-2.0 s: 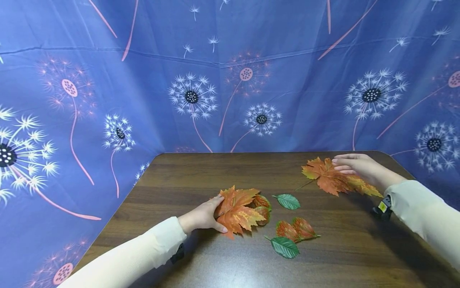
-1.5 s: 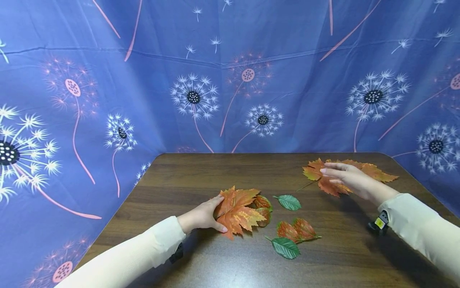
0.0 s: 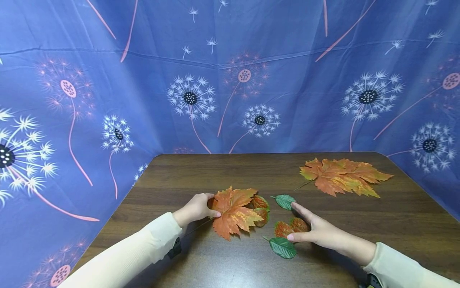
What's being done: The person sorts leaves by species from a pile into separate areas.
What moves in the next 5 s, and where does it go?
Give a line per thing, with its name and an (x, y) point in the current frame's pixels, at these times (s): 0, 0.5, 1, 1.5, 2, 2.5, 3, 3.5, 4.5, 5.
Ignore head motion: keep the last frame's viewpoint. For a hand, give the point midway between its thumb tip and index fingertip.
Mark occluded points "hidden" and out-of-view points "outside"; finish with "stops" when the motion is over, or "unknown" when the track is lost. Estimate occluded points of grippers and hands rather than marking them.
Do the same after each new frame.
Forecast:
large orange maple leaf: (234, 211) (234, 211) (233, 211) (232, 210) (230, 208) (229, 204) (231, 196) (243, 186) (280, 163) (293, 159)
left hand: (221, 208) (220, 208) (220, 209) (219, 211) (216, 208) (216, 206) (218, 199) (230, 190) (270, 168) (282, 162)

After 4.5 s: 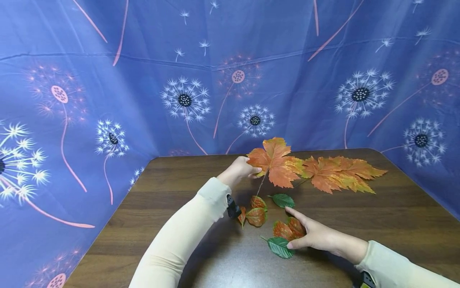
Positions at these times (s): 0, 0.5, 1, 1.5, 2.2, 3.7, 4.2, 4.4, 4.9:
large orange maple leaf: (276, 162) (288, 158) (296, 160) (299, 163) (307, 169) hidden (307, 173) stops
left hand: (266, 168) (278, 162) (287, 163) (293, 167) (299, 170) unknown

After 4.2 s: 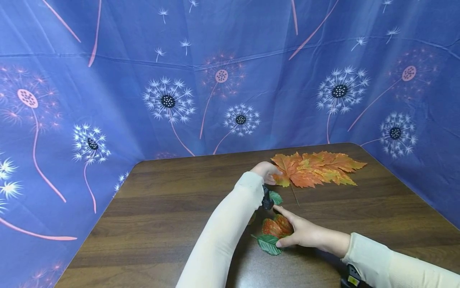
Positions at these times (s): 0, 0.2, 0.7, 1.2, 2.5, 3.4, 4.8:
small green leaf: (276, 198) (276, 198) (276, 198) (276, 198) (276, 198) (271, 199) (258, 174)

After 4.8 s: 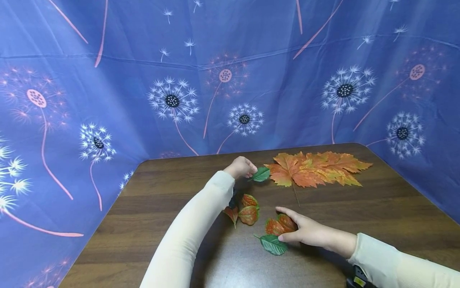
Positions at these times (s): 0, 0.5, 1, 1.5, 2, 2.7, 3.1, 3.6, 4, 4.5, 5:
small green leaf: (262, 174) (255, 167) (255, 165) (254, 166) (254, 170) stops
left hand: (261, 173) (255, 167) (255, 165) (255, 165) (255, 170) (252, 170) (252, 170) (257, 163) (258, 174) (258, 181) (264, 200)

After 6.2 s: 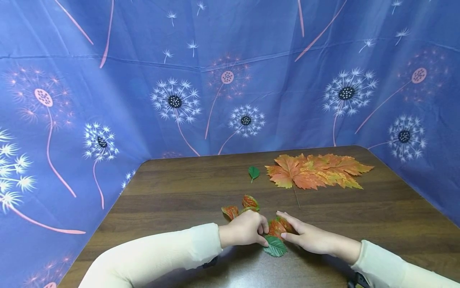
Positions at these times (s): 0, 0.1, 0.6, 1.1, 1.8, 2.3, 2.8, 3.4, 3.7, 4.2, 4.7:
green veined leaf: (275, 246) (275, 246) (272, 244) (270, 246) (273, 238) (271, 206) (255, 182) (242, 171) stops
left hand: (271, 244) (270, 245) (269, 247) (267, 248) (270, 238) (268, 210) (254, 188) (242, 178) stops

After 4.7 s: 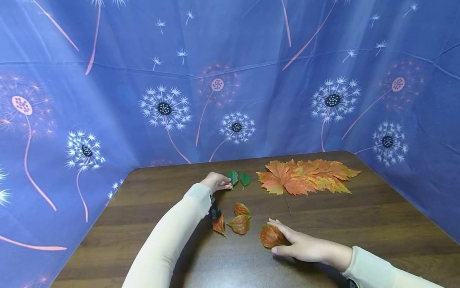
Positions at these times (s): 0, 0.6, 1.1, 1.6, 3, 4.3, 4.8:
left hand: (234, 181) (234, 182) (235, 185) (237, 189) (230, 203) (227, 218) (227, 219)

